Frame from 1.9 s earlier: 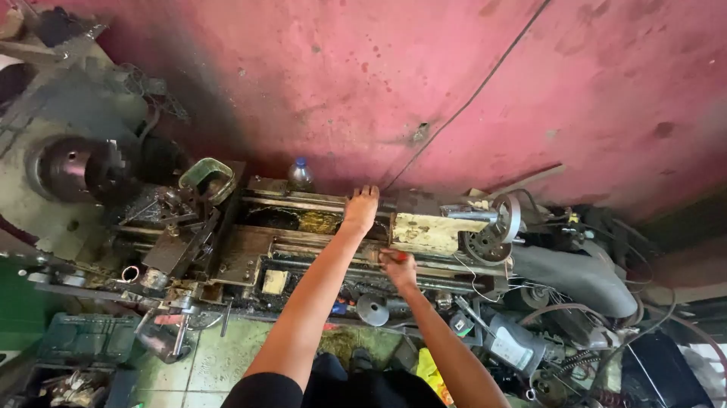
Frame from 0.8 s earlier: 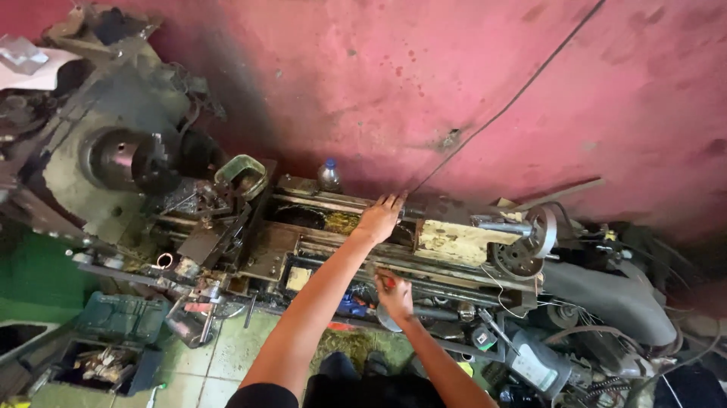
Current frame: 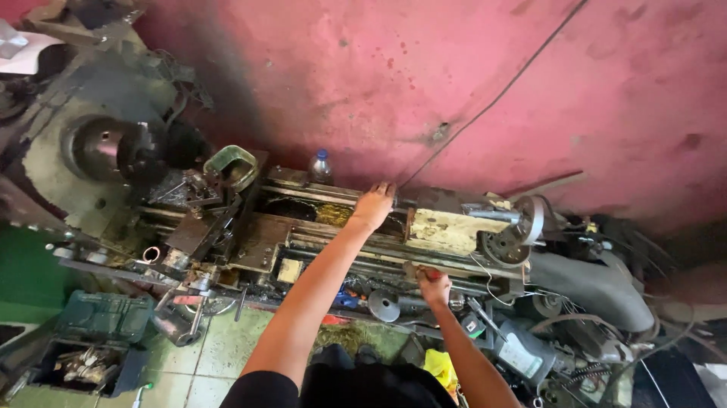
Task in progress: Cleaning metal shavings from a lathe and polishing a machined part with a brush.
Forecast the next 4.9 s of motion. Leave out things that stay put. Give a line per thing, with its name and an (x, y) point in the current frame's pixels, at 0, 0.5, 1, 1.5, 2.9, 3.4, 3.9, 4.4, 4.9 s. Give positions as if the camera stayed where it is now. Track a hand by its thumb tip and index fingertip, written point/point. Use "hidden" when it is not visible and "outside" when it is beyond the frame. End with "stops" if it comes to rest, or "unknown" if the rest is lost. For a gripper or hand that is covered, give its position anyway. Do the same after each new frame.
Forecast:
left hand: (389, 202)/(394, 186) (388, 206)/(391, 184) (387, 204)/(390, 184) (390, 202)/(392, 182) (386, 203)/(387, 201) (386, 200)/(387, 203) (386, 199)/(388, 199) stops
right hand: (418, 269)/(421, 268) (415, 267)/(421, 270) (413, 265)/(419, 271) (413, 275)/(415, 276) (420, 276)/(423, 276) (423, 277)/(428, 283) (415, 279)/(415, 277) stops

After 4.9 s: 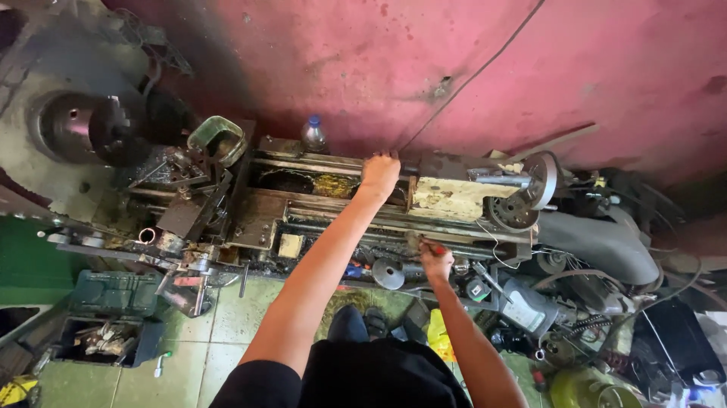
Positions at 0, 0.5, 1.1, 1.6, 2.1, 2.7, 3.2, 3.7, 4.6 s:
small brush with red handle: (427, 246) (419, 242) (423, 240) (425, 241) (424, 243) (418, 244) (418, 244) (412, 248) (407, 251)
left hand: (390, 166)/(391, 159) (392, 168)/(392, 157) (392, 169)/(391, 161) (394, 165)/(394, 160) (391, 166)/(394, 160) (394, 169)/(398, 155) (376, 211)/(384, 197) (363, 224)/(366, 228) (358, 222)/(360, 229)
right hand: (421, 242)/(423, 238) (411, 239)/(414, 238) (421, 238)/(421, 241) (423, 237)/(422, 238) (420, 242)/(420, 246) (413, 239)/(412, 236) (412, 240)/(412, 238) (405, 243)/(407, 241) (402, 248)/(404, 253)

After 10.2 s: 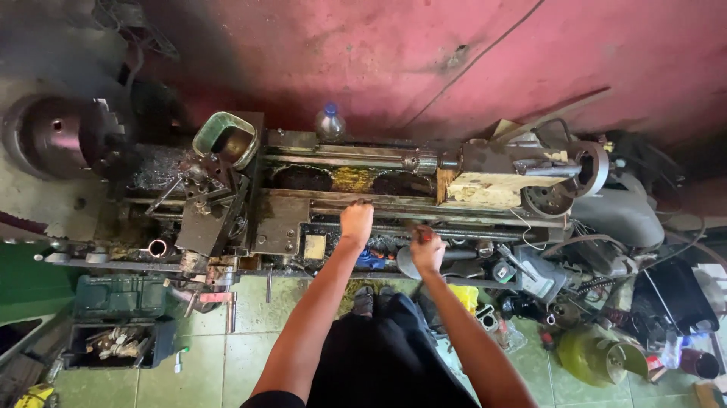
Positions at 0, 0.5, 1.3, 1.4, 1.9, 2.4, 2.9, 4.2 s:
small brush with red handle: (421, 235) (420, 234) (408, 234) (412, 233) (406, 233) (403, 231) (392, 234) (375, 228)
left hand: (367, 213)/(368, 218) (365, 213)/(367, 219) (366, 213)/(367, 220) (366, 213)/(367, 219) (367, 212)/(368, 218) (369, 213)/(368, 217) (369, 215)/(366, 217) (346, 208)/(346, 213)
right hand: (416, 232)/(415, 229) (416, 232)/(417, 238) (400, 231)/(401, 226) (409, 230)/(407, 224) (402, 234)/(400, 230) (402, 229)/(398, 230) (390, 231)/(388, 231) (370, 226)/(369, 221)

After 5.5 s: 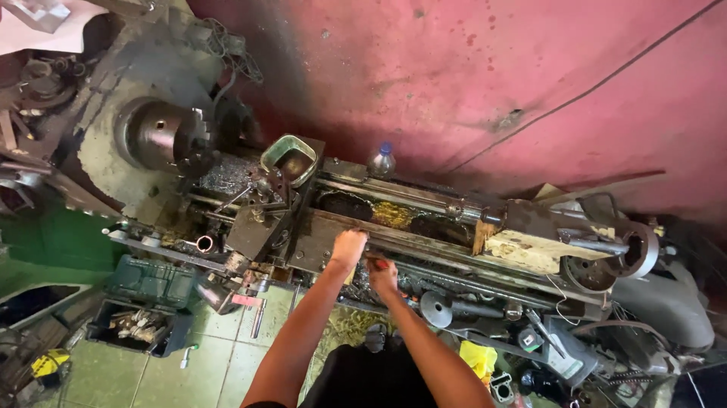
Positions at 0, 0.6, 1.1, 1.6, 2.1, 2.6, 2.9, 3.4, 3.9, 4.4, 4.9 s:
small brush with red handle: (375, 262) (374, 255) (364, 252) (387, 227) (326, 231) (315, 229) (318, 220) (316, 226) (317, 226) (301, 230) (301, 237)
left hand: (363, 239)/(361, 243) (357, 245)/(366, 236) (356, 249)/(358, 231) (274, 182)/(248, 176) (253, 187)/(248, 178) (257, 188)/(254, 178) (255, 187)/(254, 182) (254, 184)/(251, 181) (254, 187)/(251, 184) (250, 195)/(248, 179) (240, 190)/(242, 175)
right hand: (362, 255)/(369, 255) (368, 251)/(367, 249) (356, 251)/(357, 250) (384, 236)/(380, 234) (324, 238)/(322, 231) (309, 237)/(310, 232) (314, 227)/(319, 225) (313, 228)/(325, 230) (306, 234)/(319, 232) (290, 233)/(299, 242) (294, 237)/(297, 249)

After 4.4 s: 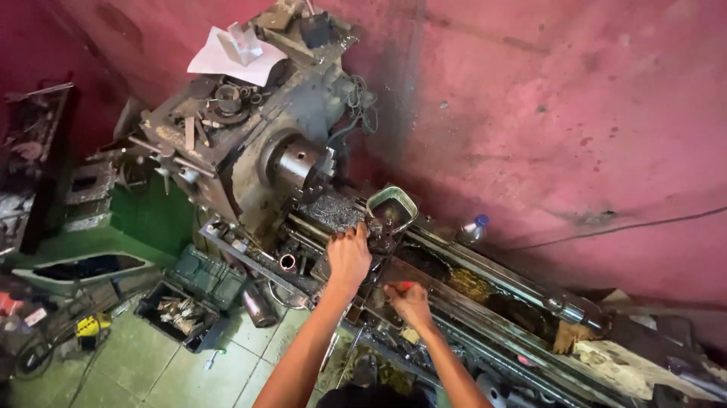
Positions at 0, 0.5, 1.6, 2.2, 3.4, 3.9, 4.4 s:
small brush with red handle: (393, 289) (389, 295) (393, 292) (405, 280) (412, 271) (416, 275) (421, 280)
right hand: (383, 289)/(388, 300) (382, 293)/(382, 305) (380, 293)/(386, 300) (392, 283)/(397, 287) (409, 273)/(414, 276) (405, 284)/(410, 285) (411, 283)/(415, 286)

